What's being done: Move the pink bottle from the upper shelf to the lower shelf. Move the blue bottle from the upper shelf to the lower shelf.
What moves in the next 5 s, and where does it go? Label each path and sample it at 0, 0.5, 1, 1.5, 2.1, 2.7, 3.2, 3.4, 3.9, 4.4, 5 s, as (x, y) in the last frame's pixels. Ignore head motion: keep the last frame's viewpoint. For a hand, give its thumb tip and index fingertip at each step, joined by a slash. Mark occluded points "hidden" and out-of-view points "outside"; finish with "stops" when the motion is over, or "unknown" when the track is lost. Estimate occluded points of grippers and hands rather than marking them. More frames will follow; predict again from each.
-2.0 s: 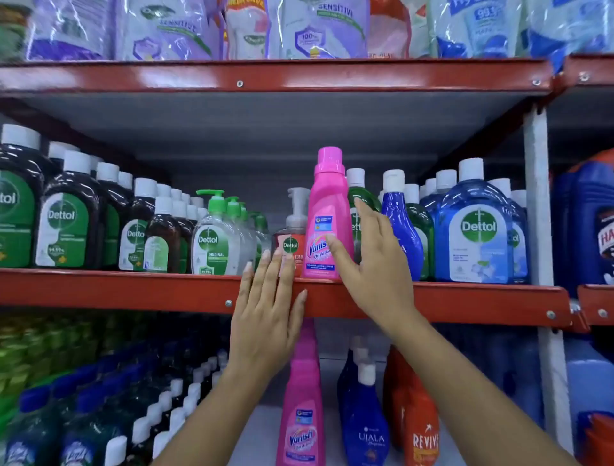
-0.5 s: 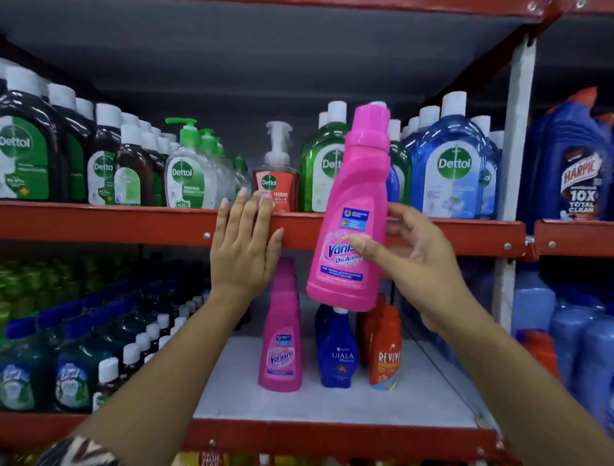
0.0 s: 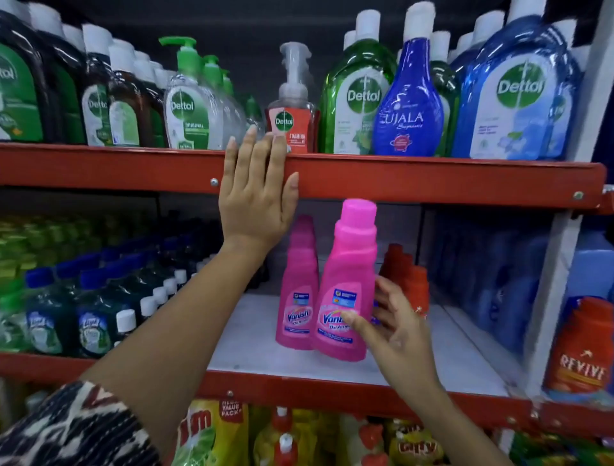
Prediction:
pink Vanish bottle: (346, 284) (312, 307) stops
blue Ujala bottle: (410, 91) (410, 91) (410, 91) (410, 91) (410, 91) (426, 73) (444, 106) (421, 191) (382, 311) (372, 323) (372, 324)
right hand: (346, 317)/(363, 279) (312, 331)/(326, 300) (306, 330)/(319, 300) (360, 288)/(386, 245) (411, 116)/(445, 72) (420, 88)/(443, 63) (446, 124)/(466, 87) (423, 213)/(441, 174) (379, 329)/(397, 296) (368, 339)/(384, 312) (434, 354)/(455, 314)

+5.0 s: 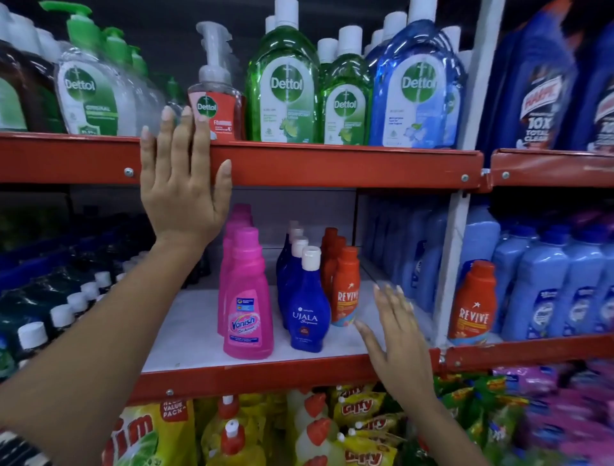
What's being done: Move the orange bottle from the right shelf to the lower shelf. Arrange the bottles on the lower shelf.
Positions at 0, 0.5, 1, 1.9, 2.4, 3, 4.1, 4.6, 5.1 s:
orange Revive bottle: (473, 305) (473, 305) (476, 299) (376, 295) (364, 302) (364, 297) stops
left hand: (217, 155)/(191, 114) (254, 160)/(231, 118) (254, 163)/(232, 120) (251, 164)/(229, 122) (253, 168)/(229, 126) (266, 252)/(249, 209) (228, 310)/(222, 302) (227, 312)/(220, 303) (217, 314)/(212, 309)
right hand: (360, 322)/(377, 286) (469, 289)/(505, 274) (465, 286)/(489, 274) (368, 288)/(385, 261) (357, 294)/(370, 269) (309, 318)/(340, 275) (245, 322)/(254, 300) (243, 329)/(250, 299) (278, 326)/(289, 303)

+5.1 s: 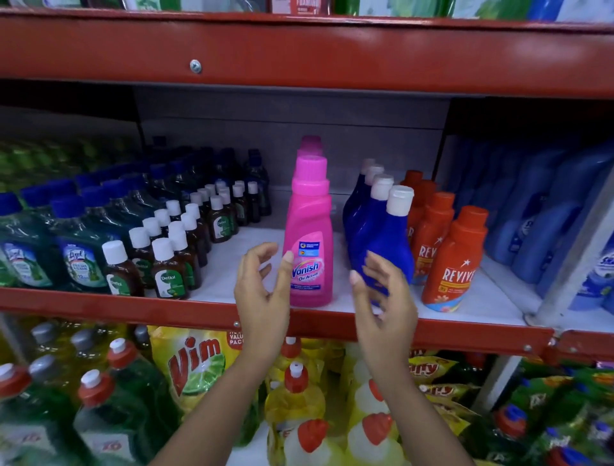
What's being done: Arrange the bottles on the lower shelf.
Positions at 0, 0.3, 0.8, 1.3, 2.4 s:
blue Ujala bottle: (390, 245) (388, 254) (389, 254) (388, 255) (412, 261)
left hand: (288, 254)/(281, 248) (369, 262)/(363, 242) (370, 246)/(394, 250) (365, 252)/(396, 251) (461, 252)/(482, 255)
right hand: (355, 276)/(370, 252) (403, 271)/(416, 250) (393, 280)/(399, 248) (391, 287)/(399, 244) (470, 282)/(475, 248)

